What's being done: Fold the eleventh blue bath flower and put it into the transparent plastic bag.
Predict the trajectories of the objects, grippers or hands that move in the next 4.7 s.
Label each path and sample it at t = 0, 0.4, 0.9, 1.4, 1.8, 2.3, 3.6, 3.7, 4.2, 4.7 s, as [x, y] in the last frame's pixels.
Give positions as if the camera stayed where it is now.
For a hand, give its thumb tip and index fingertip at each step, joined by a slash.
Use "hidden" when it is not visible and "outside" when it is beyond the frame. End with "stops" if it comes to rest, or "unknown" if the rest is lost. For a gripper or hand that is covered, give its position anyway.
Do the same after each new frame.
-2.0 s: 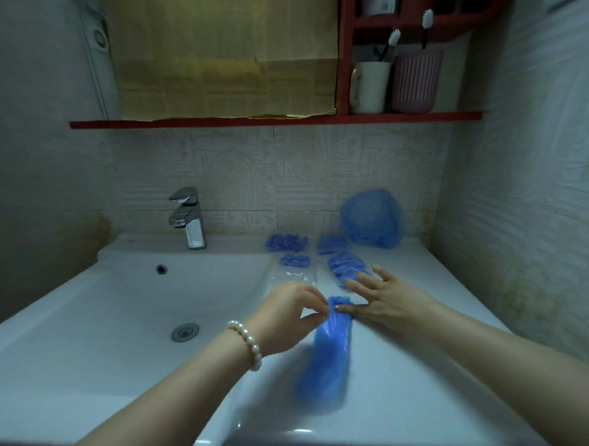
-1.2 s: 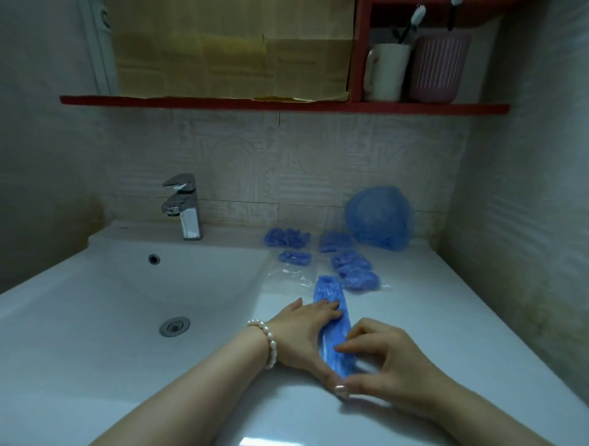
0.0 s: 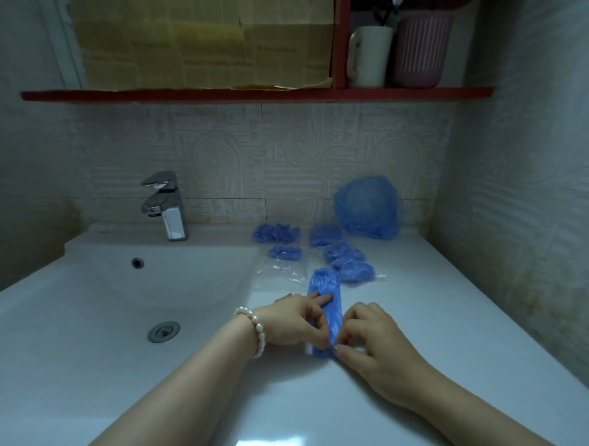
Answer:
blue plastic shower cap: [327, 310] [329, 310] [330, 306] [329, 304] [330, 304] [330, 304] [335, 302] stops
left hand: [325, 347]/[323, 345] [334, 351]/[319, 351] [340, 353]/[331, 343] [325, 332]/[323, 332] [328, 329]/[316, 336] [329, 329]/[322, 331] [325, 324]/[326, 330] [329, 328]/[330, 315] [338, 316]/[340, 315] [333, 306]/[334, 308]
right hand: [330, 347]/[339, 354] [332, 328]/[340, 331] [339, 320]/[341, 331] [333, 325]/[340, 330] [337, 328]/[344, 321] [335, 316]/[340, 322] [334, 320]/[335, 317] [336, 309]/[336, 317] [338, 328]/[340, 320] [336, 319]/[339, 314]

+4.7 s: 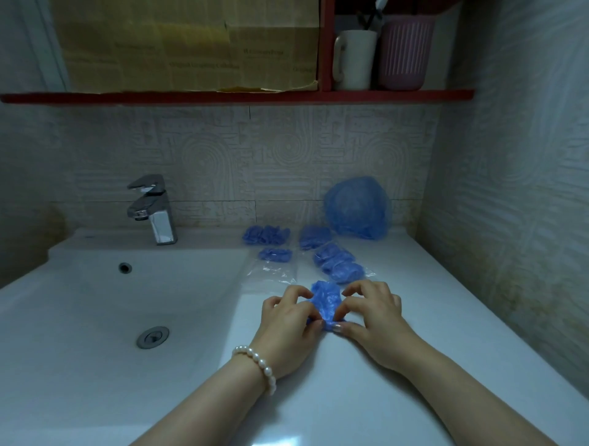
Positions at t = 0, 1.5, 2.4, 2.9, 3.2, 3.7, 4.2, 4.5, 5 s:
blue plastic shower cap: [326, 304] [325, 317] [317, 323] [300, 300] [269, 278] [331, 266] [298, 284] [283, 296] [297, 275]
left hand: [322, 307]/[323, 309] [329, 318]/[321, 315] [335, 324]/[327, 312] [307, 300]/[306, 307] [275, 276]/[281, 291] [259, 285]/[260, 265] [270, 288]/[272, 280] [283, 291]/[278, 280] [298, 290]/[303, 286]
right hand: [326, 320]/[328, 315] [330, 305]/[333, 312] [317, 318]/[321, 320] [302, 281]/[310, 293] [267, 264]/[275, 277] [337, 257]/[333, 266] [302, 280]/[300, 282] [283, 280]/[286, 287] [305, 265]/[300, 280]

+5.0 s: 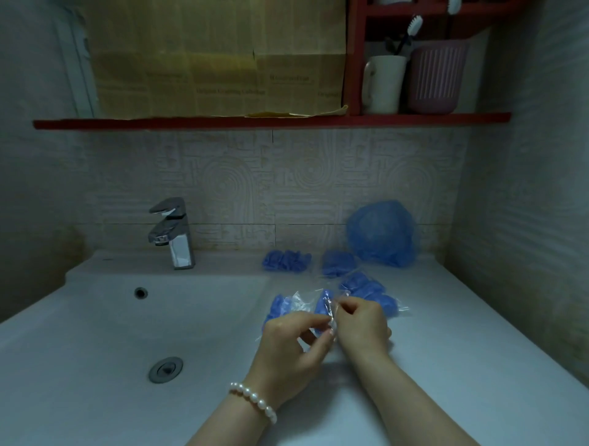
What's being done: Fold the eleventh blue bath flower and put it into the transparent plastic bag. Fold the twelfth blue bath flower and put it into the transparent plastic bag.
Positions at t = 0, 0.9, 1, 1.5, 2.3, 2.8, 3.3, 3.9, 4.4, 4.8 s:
blue plastic shower cap: [324, 308] [308, 323] [305, 326] [299, 302] [324, 296] stops
blue plastic shower cap: [382, 234] [382, 234] [382, 234] [382, 234] [382, 234] [382, 234] [369, 215] [388, 316] [391, 333] [377, 328]
transparent plastic bag with rolled blue caps: [300, 306] [301, 318] [300, 319] [306, 305] [320, 307] [326, 294] stops
left hand: [332, 331]/[337, 325] [309, 326]/[311, 321] [312, 325]/[309, 319] [268, 293]/[245, 280] [332, 337]/[330, 317] [350, 345]/[346, 295] [353, 364]/[347, 313] [341, 347]/[338, 301] [405, 337]/[341, 279] [330, 305]/[319, 329]
right hand: [333, 297]/[329, 315] [308, 316]/[316, 318] [298, 314]/[311, 321] [332, 294]/[329, 304] [323, 315]/[333, 338] [366, 255]/[368, 247] [376, 214]/[372, 214] [419, 277]/[411, 257] [425, 282]/[389, 256] [428, 290]/[448, 270]

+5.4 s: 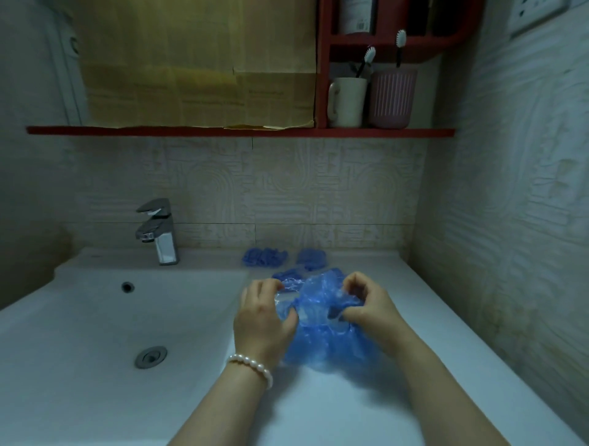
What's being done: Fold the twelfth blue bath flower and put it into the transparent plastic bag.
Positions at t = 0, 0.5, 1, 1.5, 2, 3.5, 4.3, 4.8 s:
blue plastic shower cap: [326, 322] [313, 329] [325, 349] [305, 319] [304, 295] [318, 384] [311, 379] [307, 385]
left hand: [291, 310]/[285, 292] [264, 287]/[266, 286] [254, 308]/[246, 308] [229, 340]/[233, 331] [260, 334]/[261, 346] [330, 344]/[329, 343] [309, 413]/[294, 328] [294, 361]/[299, 324]
right hand: [337, 319]/[344, 300] [367, 311]/[361, 308] [380, 309]/[372, 305] [365, 313]/[351, 307] [369, 321]/[369, 322] [324, 347]/[318, 317] [344, 335]/[322, 317] [346, 425]/[315, 383]

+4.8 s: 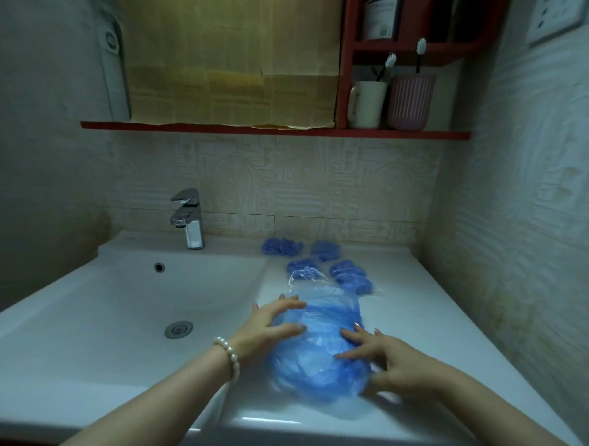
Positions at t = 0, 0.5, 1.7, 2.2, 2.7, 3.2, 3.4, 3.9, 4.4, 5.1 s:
blue plastic shower cap: [320, 348] [326, 323] [324, 295] [304, 322] [306, 323] [304, 325] [308, 326] [308, 330] [301, 344] [288, 314]
left hand: [309, 334]/[313, 305] [292, 306]/[290, 323] [311, 278]/[308, 279] [291, 330]/[293, 328] [289, 317]/[263, 329] [292, 326]/[292, 298] [296, 324]/[297, 302] [297, 327]/[302, 332] [290, 345]/[304, 350] [293, 333]/[292, 306]
right hand: [351, 390]/[326, 354] [358, 297]/[348, 309] [342, 295]/[346, 270] [321, 335]/[321, 329] [324, 311]/[348, 324] [321, 327]/[307, 296] [324, 326]/[303, 301] [327, 320]/[318, 323] [335, 315]/[316, 311] [306, 313]/[295, 313]

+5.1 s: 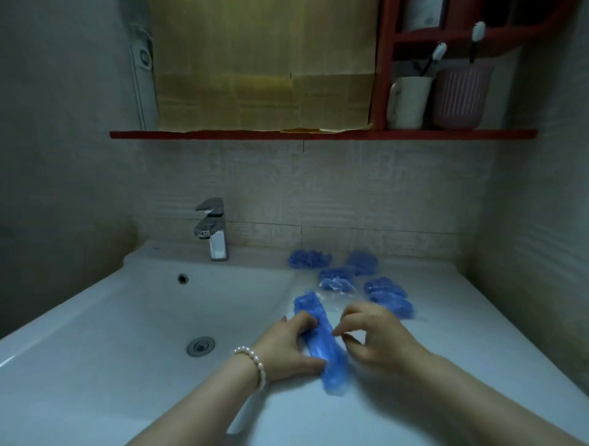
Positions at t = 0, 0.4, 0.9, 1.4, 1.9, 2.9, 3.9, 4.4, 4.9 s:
blue plastic shower cap: [321, 341] [319, 335] [321, 332] [321, 332] [320, 329] [321, 324] [324, 326] [326, 326] [329, 330]
left hand: [328, 366]/[324, 331] [325, 380]/[314, 357] [322, 364]/[327, 364] [324, 373]/[327, 366] [326, 362]/[317, 370] [327, 362]/[327, 358] [319, 354]/[323, 357] [320, 353]/[320, 356] [334, 359]/[332, 361]
right hand: [343, 342]/[330, 341] [330, 375]/[329, 372] [329, 352]/[331, 353] [330, 353]/[335, 366] [330, 361]/[331, 355] [327, 336]/[328, 346] [327, 359]/[335, 356] [322, 351]/[329, 339] [328, 334]/[331, 337]

